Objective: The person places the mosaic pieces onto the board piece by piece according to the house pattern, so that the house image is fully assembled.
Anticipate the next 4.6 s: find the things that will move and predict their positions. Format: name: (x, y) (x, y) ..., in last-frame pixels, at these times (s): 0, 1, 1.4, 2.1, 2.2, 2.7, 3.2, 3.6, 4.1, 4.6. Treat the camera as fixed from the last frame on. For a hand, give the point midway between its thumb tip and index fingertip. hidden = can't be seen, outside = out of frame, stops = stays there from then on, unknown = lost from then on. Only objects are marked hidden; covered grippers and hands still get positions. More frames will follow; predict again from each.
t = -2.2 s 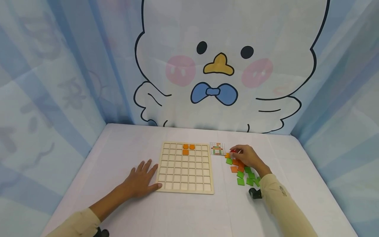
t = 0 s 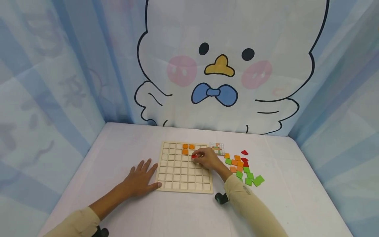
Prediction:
right hand: (193, 157) (190, 157) (193, 158) (192, 158) (192, 158) (200, 154) (222, 157) (229, 160) stops

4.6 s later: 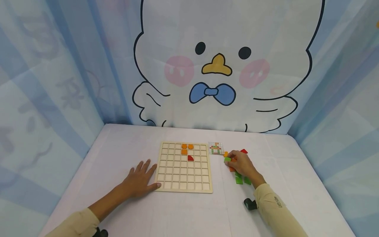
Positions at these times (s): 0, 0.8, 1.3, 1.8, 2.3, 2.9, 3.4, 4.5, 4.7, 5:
green square tile: (227, 160) (223, 159) (215, 162) (208, 161) (200, 156) (195, 155) (193, 154) (190, 155) (188, 155) (184, 157)
right hand: (227, 160) (221, 160) (214, 163) (208, 161) (200, 156) (196, 155) (194, 155) (190, 155) (188, 156) (185, 157)

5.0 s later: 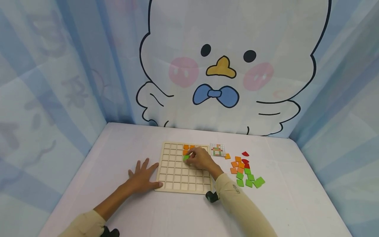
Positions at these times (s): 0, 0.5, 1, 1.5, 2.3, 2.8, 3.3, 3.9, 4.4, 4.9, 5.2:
right hand: (187, 158) (187, 158) (187, 159) (192, 156) (233, 152) (246, 157) (248, 164) stops

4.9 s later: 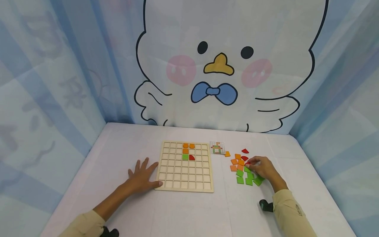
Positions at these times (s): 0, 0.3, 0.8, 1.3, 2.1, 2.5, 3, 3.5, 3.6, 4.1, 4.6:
red quarter-circle tile: (248, 164) (248, 164) (249, 163) (250, 161) (241, 160) (233, 157) (228, 157) (222, 160) (221, 161) (219, 163) (218, 163)
right hand: (248, 164) (248, 164) (248, 164) (246, 162) (237, 161) (232, 158) (227, 157) (223, 161) (221, 162) (220, 165) (219, 164)

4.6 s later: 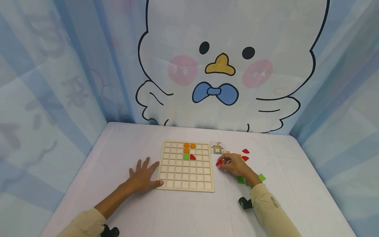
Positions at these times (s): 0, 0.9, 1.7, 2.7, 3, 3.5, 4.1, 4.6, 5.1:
red quarter-circle tile: (219, 163) (213, 157) (206, 157) (188, 156) (185, 157) (179, 155) (173, 155) stops
right hand: (219, 164) (213, 158) (206, 158) (189, 157) (186, 156) (181, 155) (175, 155) stops

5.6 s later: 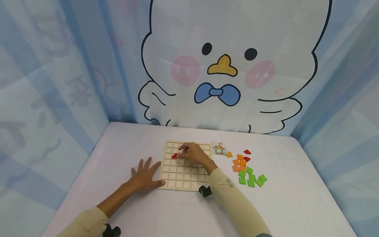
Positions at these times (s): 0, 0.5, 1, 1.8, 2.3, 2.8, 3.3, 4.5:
green square tile: (263, 178) (263, 178) (263, 178) (264, 179) (265, 179) (267, 179) (269, 181) (270, 183)
right hand: (180, 153) (214, 153) (252, 167) (261, 180) (263, 178) (264, 180) (264, 180) (268, 183)

